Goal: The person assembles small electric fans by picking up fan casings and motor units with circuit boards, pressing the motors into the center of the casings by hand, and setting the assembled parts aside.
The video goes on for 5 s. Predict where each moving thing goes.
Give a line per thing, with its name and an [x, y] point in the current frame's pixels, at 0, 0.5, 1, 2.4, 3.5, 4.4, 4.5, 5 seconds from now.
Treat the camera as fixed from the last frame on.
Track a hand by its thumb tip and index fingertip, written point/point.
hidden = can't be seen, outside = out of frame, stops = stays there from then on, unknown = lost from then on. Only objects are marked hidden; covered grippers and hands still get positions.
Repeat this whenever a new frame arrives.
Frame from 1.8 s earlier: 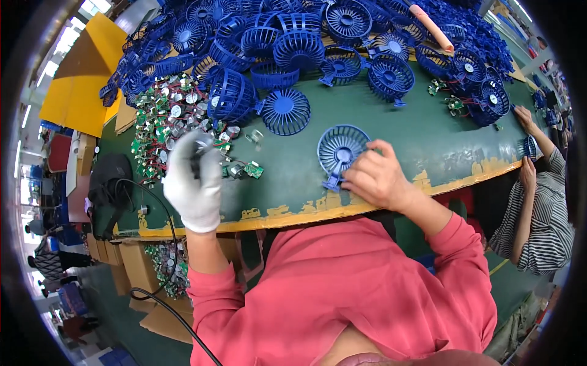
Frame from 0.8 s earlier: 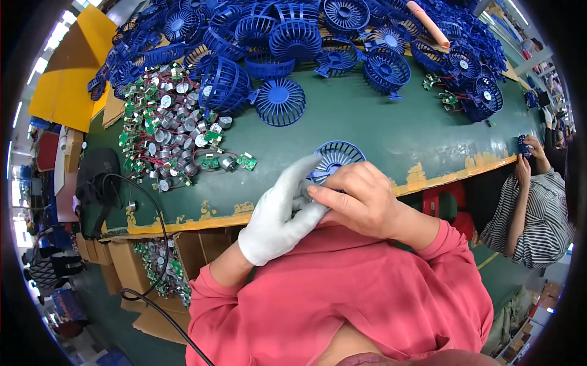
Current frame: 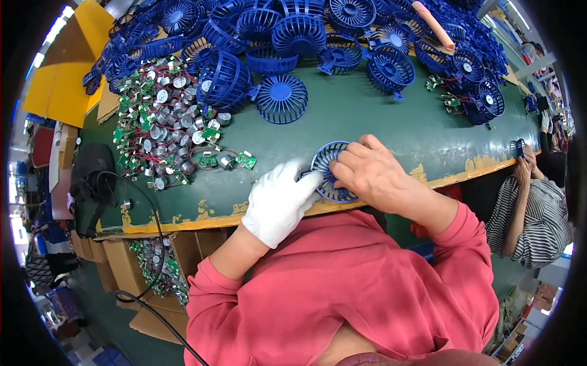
blue fan casing: [391, 69] [391, 69] [391, 69] [337, 170] [335, 167] [337, 174] stops
silver motor with circuit board: [226, 160] [226, 160] hidden [294, 199] hidden hidden hidden [342, 171]
left hand: [312, 197]/[317, 176] [315, 201]/[320, 178] [233, 176]/[232, 156] [294, 210]/[285, 167] [316, 200]/[315, 180] [320, 207]/[322, 185] [319, 206]/[321, 185] [311, 206]/[310, 183]
right hand: [341, 183]/[337, 170] [338, 181]/[333, 165] [385, 96]/[384, 60] [339, 215]/[332, 192] [337, 185]/[343, 173] [347, 183]/[344, 175] [345, 180]/[343, 173] [354, 177]/[344, 151]

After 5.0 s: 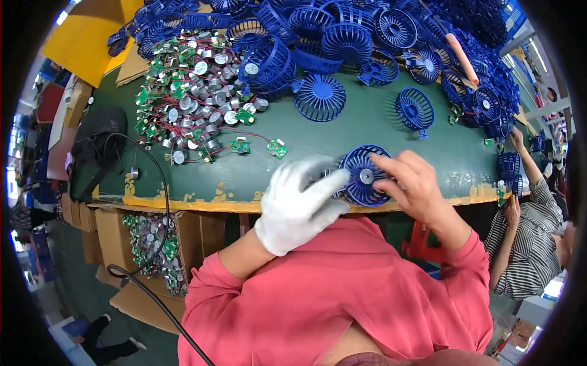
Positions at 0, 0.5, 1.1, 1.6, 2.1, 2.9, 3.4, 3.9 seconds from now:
blue fan casing: [415, 109] [410, 109] [407, 137] [414, 147] [382, 171] [382, 171] [379, 175] [367, 170]
silver motor with circuit board: hidden hidden [209, 123] [241, 122] [343, 175] [357, 189] [376, 168] hidden
left hand: [335, 203]/[341, 179] [215, 134]/[213, 124] [204, 112]/[204, 108] [220, 113]/[217, 104] [294, 180]/[307, 183] [332, 196]/[331, 193] [353, 208]/[352, 159] [339, 194]/[349, 168]
right hand: [377, 183]/[374, 156] [410, 136]/[410, 128] [421, 138]/[428, 126] [424, 126]/[421, 120] [371, 148]/[368, 126] [340, 208]/[344, 180] [369, 181]/[376, 158] [369, 183]/[375, 173]

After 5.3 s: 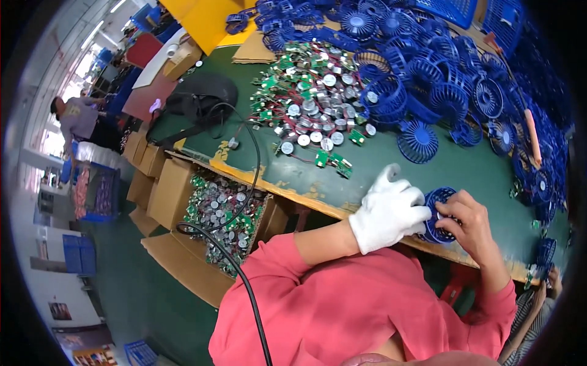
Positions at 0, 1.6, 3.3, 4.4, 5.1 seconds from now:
left hand: [419, 228]/[425, 216] [377, 124]/[372, 117] [385, 150]/[372, 125] [423, 243]/[438, 234] [419, 230]/[433, 208]
right hand: [437, 229]/[441, 205] [462, 218]/[472, 188] [431, 246]/[438, 227] [424, 253]/[439, 221] [443, 224]/[449, 210]

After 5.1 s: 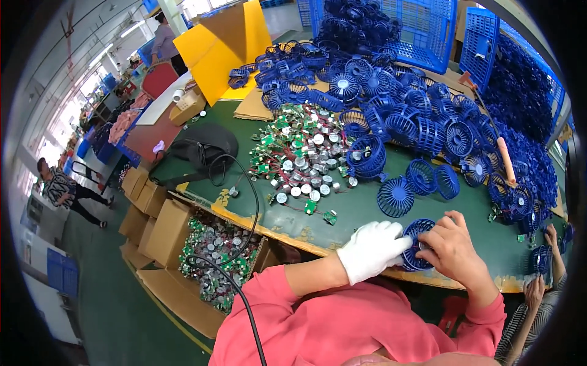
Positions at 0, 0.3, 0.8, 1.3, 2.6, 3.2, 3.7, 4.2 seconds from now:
blue fan casing: [421, 243] [419, 243] [414, 245] [421, 246] [523, 203] stops
blue fan casing: [447, 181] [447, 181] [447, 181] [447, 181] [447, 181] [447, 181] [453, 193] [454, 191]
silver motor with circuit board: hidden hidden hidden [422, 247] [523, 203] stops
left hand: [398, 261]/[409, 241] [398, 258]/[407, 241] [388, 264]/[404, 242] [399, 270]/[408, 216] [299, 104]/[283, 98] [294, 111]/[290, 114] [358, 123]/[344, 118] [277, 76]/[262, 73]
right hand: [420, 253]/[423, 240] [415, 254]/[421, 242] [407, 260]/[416, 248] [396, 274]/[446, 234] [447, 230]/[455, 207] [437, 212]/[447, 188] [441, 212]/[454, 190] [439, 212]/[450, 192]

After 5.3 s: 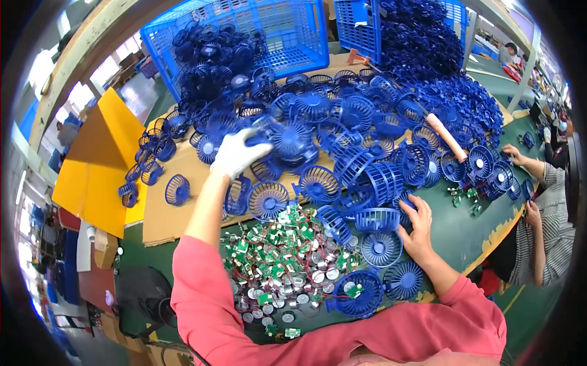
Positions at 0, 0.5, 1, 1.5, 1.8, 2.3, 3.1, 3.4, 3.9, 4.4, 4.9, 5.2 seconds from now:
blue fan casing: [358, 293] [358, 293] [358, 293] [358, 293] [358, 293] [358, 293] [374, 265] [386, 259] [378, 267] [400, 233] [439, 229] [382, 272]
blue fan casing: [403, 280] [403, 280] [403, 280] [403, 280] [403, 280] [403, 280] [404, 233] [405, 220] [412, 224] stops
blue fan casing: [407, 210] [408, 212] [410, 211] [404, 211] [409, 207] [431, 205] [441, 210] stops
left hand: [272, 146]/[256, 130] [211, 141]/[196, 128] [234, 135]/[221, 131] [282, 122]/[266, 109] [251, 121]/[254, 101] unknown
right hand: [400, 227]/[404, 203] [399, 228]/[405, 204] [399, 230]/[408, 203] [391, 231]/[410, 197] [395, 222]/[413, 191] [419, 219]/[432, 190] [405, 251]/[403, 229] [417, 230]/[420, 213] [399, 275]/[396, 271] [413, 231]/[424, 225] [434, 260]/[438, 251] [402, 298]/[399, 296]

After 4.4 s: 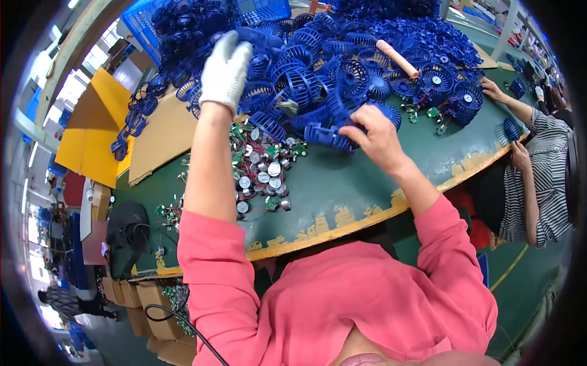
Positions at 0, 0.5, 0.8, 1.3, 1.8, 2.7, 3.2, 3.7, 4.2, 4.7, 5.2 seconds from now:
blue fan casing: [330, 135] [366, 124] [320, 181] [336, 208] [340, 209] [329, 213] [327, 215] stops
blue fan casing: hidden [309, 168] [309, 168] [309, 168] [309, 168] [309, 168] [309, 168] [309, 168] [309, 161] [370, 166] [361, 178]
silver motor with circuit board: hidden hidden hidden [285, 184] [189, 179] [334, 214] [331, 215] [328, 216] stops
silver motor with circuit board: hidden hidden hidden hidden hidden hidden hidden hidden hidden [240, 214] [184, 180]
left hand: [245, 47]/[234, 39] [263, 196]/[262, 186] [278, 213]/[288, 198] [284, 190]/[284, 181] [191, 184]/[178, 171] [328, 245]/[314, 202] [313, 238]/[313, 222] [308, 237]/[306, 221] [243, 238]/[236, 221] [233, 220]/[231, 210] [181, 183]/[180, 175]
right hand: [342, 131]/[354, 125] [366, 158]/[368, 147] [347, 211]/[340, 206] [368, 213]/[357, 211] [358, 193]/[340, 193] [334, 224]/[325, 209] [336, 224]/[328, 212] [330, 222]/[323, 206] [298, 190]/[304, 172] [392, 178]/[385, 172] [393, 187]/[380, 184]

